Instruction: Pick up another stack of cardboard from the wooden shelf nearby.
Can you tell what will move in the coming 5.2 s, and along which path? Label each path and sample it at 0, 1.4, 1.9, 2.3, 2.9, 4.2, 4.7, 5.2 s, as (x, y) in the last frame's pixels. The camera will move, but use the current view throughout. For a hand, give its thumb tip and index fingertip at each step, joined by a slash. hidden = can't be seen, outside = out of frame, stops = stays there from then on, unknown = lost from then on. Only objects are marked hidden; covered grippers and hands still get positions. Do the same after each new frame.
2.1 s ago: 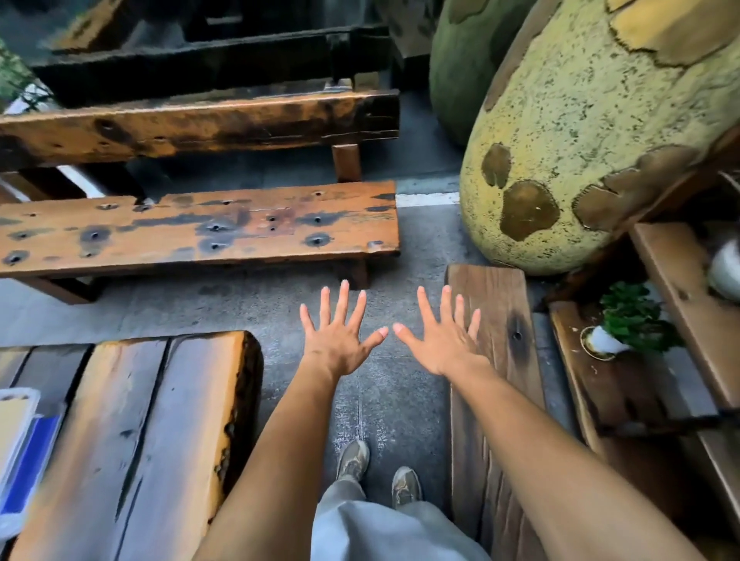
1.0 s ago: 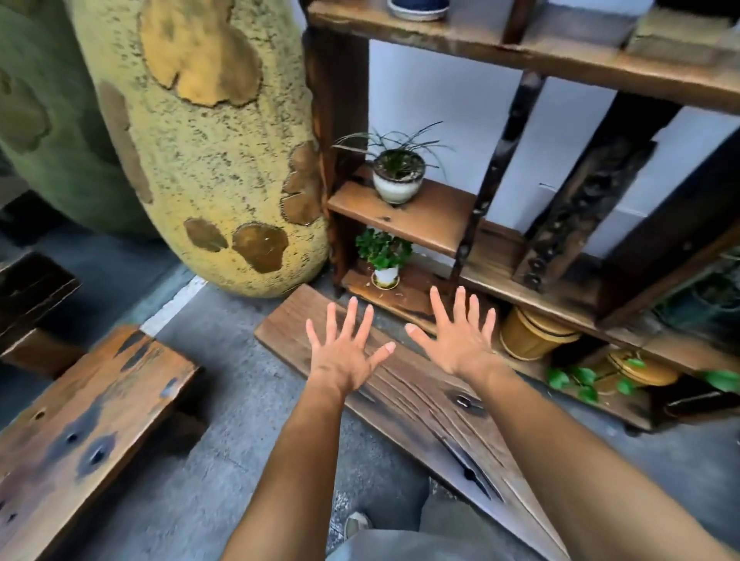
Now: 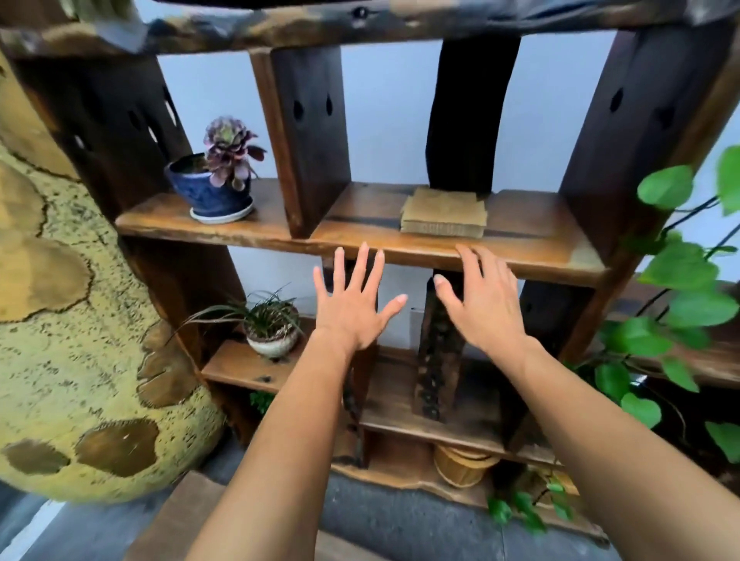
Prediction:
stack of brown cardboard pieces: (444, 213) (443, 172) (453, 198) (455, 200) (453, 201) (453, 295) (425, 402) (444, 463)
left hand: (402, 295)/(378, 251) (396, 124)/(404, 157) (414, 168)/(428, 173) (416, 165)/(425, 169) (414, 152)/(422, 181) (452, 295)/(434, 284) (420, 402)/(400, 384) (435, 469)/(418, 435)
right hand: (442, 276)/(464, 249) (467, 155)/(477, 161) (504, 159)/(480, 175) (505, 176)/(477, 184) (508, 182)/(483, 188) (466, 281)/(476, 288) (435, 393)/(449, 400) (453, 463)/(473, 469)

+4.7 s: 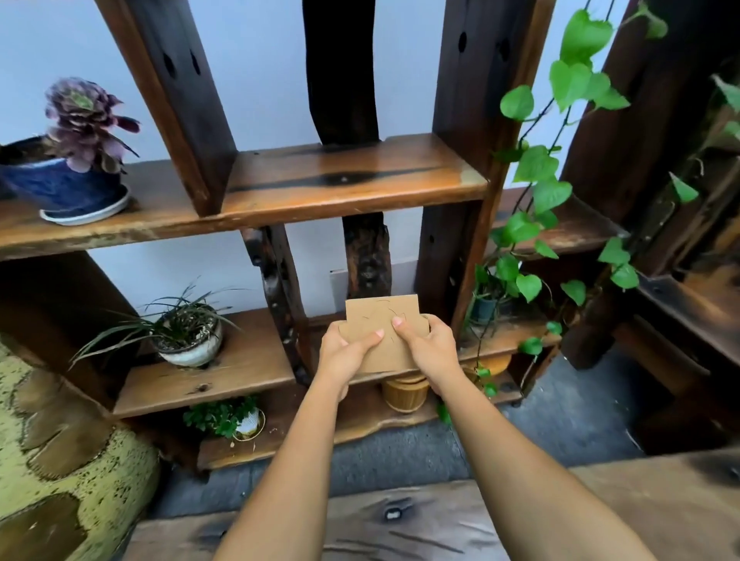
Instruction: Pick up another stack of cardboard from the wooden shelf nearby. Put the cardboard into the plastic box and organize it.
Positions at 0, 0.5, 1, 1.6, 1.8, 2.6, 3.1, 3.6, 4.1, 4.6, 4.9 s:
stack of brown cardboard pieces: (384, 332) (415, 373) (501, 416) (687, 521) outside outside outside outside outside hidden hidden
left hand: (382, 331)/(357, 326) (412, 378)/(387, 360) (500, 419)/(474, 389) (691, 526)/(648, 470) outside/(724, 511) outside outside outside outside unknown
right hand: (394, 318)/(404, 321) (426, 364)/(439, 366) (519, 408)/(525, 415) (720, 524)/(721, 531) outside outside outside outside outside unknown

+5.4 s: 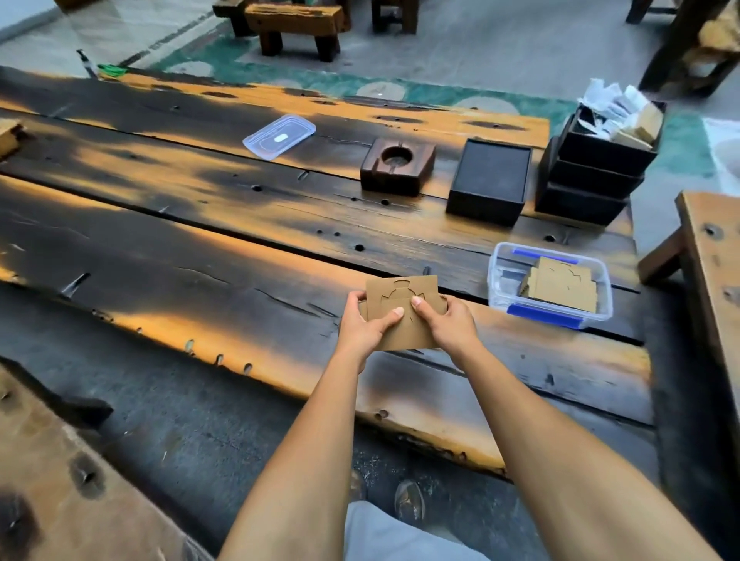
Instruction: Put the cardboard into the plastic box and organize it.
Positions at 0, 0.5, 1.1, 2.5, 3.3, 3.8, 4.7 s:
stack of brown cardboard pieces: (402, 311) (452, 291) (512, 270) (568, 280) (570, 277) (575, 262) (542, 287)
stack of brown cardboard pieces: (562, 285) (562, 285) (562, 285) hidden hidden (563, 253) (532, 283)
left hand: (402, 311)/(374, 297) (451, 289)/(424, 278) (506, 271)/(486, 258) (567, 279)/(522, 264) (577, 272)/(552, 273) (569, 268)/(551, 238) (529, 295)/(517, 269)
right hand: (411, 298)/(419, 304) (460, 275)/(471, 286) (527, 251)/(532, 271) (590, 280)/(597, 271) (589, 279)/(600, 274) (587, 279)/(586, 248) (550, 296)/(562, 260)

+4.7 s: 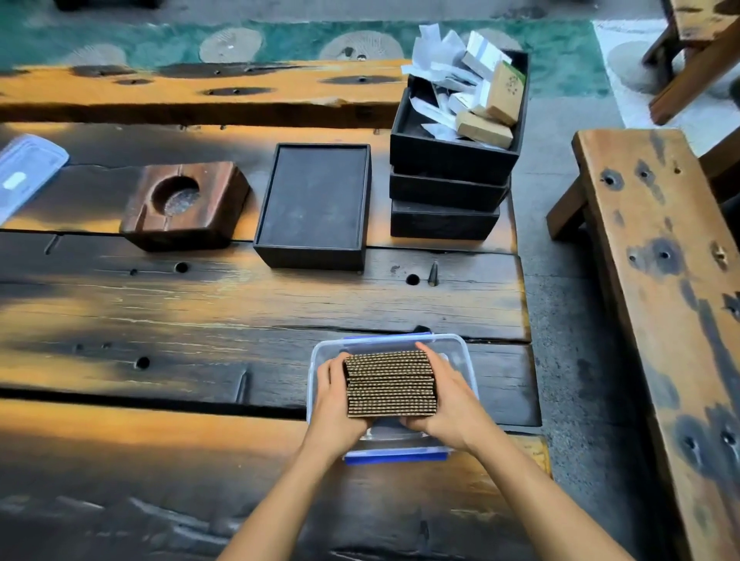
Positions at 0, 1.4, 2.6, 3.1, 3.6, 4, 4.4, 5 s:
stack of brown cardboard pieces: (391, 396) (397, 381) (392, 413) (398, 407) (417, 403) (414, 404) (414, 400) (414, 396)
left hand: (376, 409)/(359, 363) (370, 404)/(361, 351) (378, 441)/(348, 387) (400, 423)/(384, 410) (416, 408)/(386, 399) (411, 409)/(383, 386) (406, 406)/(382, 381) (415, 401)/(374, 360)
right hand: (397, 422)/(415, 342) (398, 403)/(409, 353) (409, 443)/(419, 380) (434, 413)/(456, 377) (444, 423)/(454, 386) (445, 455)/(446, 380) (446, 443)/(438, 374) (424, 448)/(433, 376)

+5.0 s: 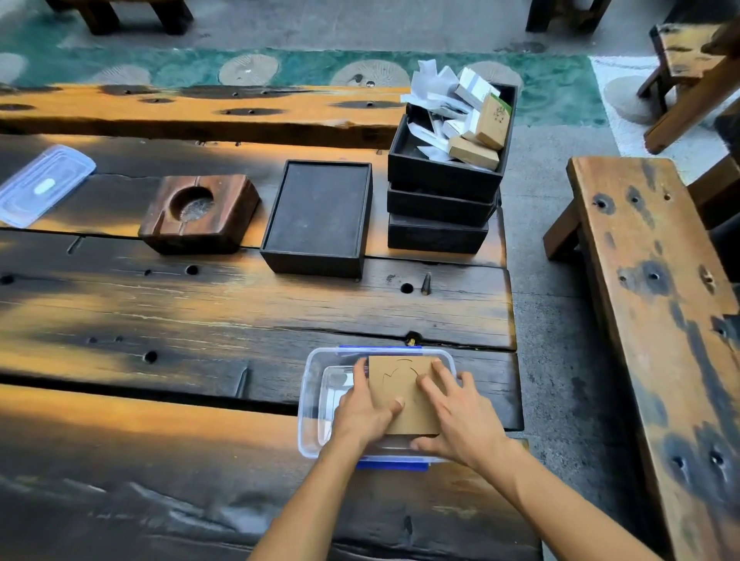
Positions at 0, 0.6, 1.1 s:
stack of brown cardboard pieces: (402, 393) (403, 386) (402, 374)
left hand: (403, 397)/(366, 359) (378, 416)/(399, 389) (381, 412)/(395, 391)
right hand: (409, 441)/(421, 375) (416, 427)/(419, 385) (430, 448)/(419, 401)

